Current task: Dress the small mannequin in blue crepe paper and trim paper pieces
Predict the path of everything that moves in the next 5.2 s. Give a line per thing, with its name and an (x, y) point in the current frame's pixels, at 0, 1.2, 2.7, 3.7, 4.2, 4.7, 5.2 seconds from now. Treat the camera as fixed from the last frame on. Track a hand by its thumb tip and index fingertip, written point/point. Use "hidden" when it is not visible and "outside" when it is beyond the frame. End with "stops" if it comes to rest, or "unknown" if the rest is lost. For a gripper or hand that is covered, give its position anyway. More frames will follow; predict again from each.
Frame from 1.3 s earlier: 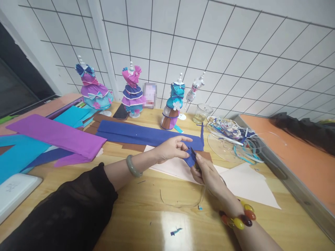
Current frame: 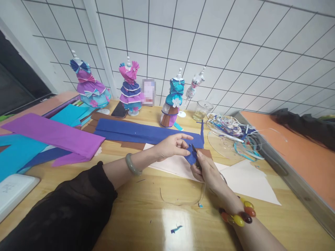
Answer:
small blue crepe paper piece: (191, 155) (190, 156) (187, 154) (185, 156) (185, 156) (184, 153) (185, 153)
left hand: (192, 155)/(194, 140) (190, 156)/(195, 140) (189, 153)/(193, 136) (187, 154)/(193, 135) (187, 155)/(193, 136) (187, 153)/(192, 134) (187, 152)/(192, 133)
right hand: (197, 152)/(201, 173) (197, 153)/(199, 171) (195, 153)/(196, 168) (193, 153)/(195, 169) (193, 154)/(196, 170) (194, 153)/(194, 166) (195, 153)/(195, 167)

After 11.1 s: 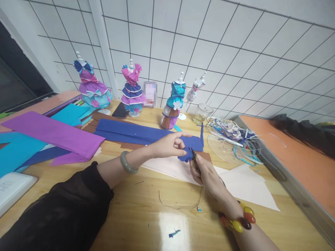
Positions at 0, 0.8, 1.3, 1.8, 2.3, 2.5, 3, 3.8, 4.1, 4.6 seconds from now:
yellow and black thread snips: (194, 158) (192, 161) (192, 161) (195, 160) (186, 162) (179, 169) (178, 183) stops
small blue crepe paper piece: (185, 155) (183, 156) (183, 158) (187, 153) (177, 140) (177, 139) (183, 148) (191, 156) stops
left hand: (187, 155)/(192, 137) (185, 156)/(193, 137) (184, 157)/(194, 139) (189, 158)/(194, 139) (182, 142)/(181, 128) (181, 142)/(180, 127) (186, 154)/(188, 136) (191, 160)/(192, 146) (193, 150)/(191, 157) (193, 153)/(190, 156)
right hand: (195, 155)/(195, 170) (193, 157)/(192, 171) (192, 158)/(192, 171) (195, 156)/(195, 171) (187, 160)/(185, 168) (177, 172)/(178, 176) (190, 160)/(191, 166) (196, 153)/(195, 160) (196, 151)/(195, 159) (195, 152)/(192, 160)

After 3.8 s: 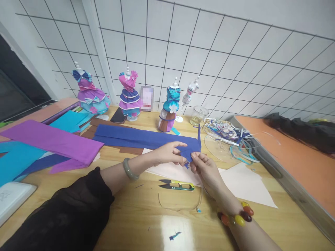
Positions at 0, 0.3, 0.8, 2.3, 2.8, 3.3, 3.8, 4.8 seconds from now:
yellow and black thread snips: (177, 185) (177, 185) (177, 185) (177, 185) (170, 185) (189, 166) (188, 166) (192, 163)
small blue crepe paper piece: (188, 158) (188, 157) (187, 156) (185, 150) (179, 143) (179, 141) (182, 144) (187, 149)
left hand: (188, 162)/(189, 147) (190, 151)/(189, 158) (189, 154)/(187, 158) (186, 151)/(181, 153) (180, 143)/(173, 143) (180, 141)/(177, 143) (183, 144)/(181, 147) (188, 151)/(185, 156)
right hand: (192, 154)/(192, 161) (193, 153)/(192, 160) (192, 153)/(190, 161) (189, 157)/(192, 156) (172, 188)/(172, 192) (187, 157)/(183, 164) (188, 154)/(181, 164) (193, 153)/(185, 162)

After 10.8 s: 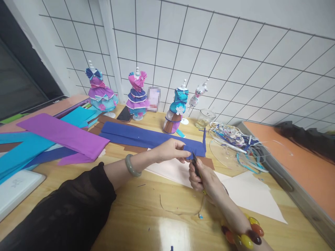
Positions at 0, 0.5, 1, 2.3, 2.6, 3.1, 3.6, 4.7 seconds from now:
left hand: (193, 156)/(191, 158) (192, 156)/(188, 158) (192, 154)/(187, 157) (190, 153)/(180, 155) (190, 153)/(181, 155) (189, 153)/(181, 155) (190, 151)/(183, 154) (189, 156)/(186, 159)

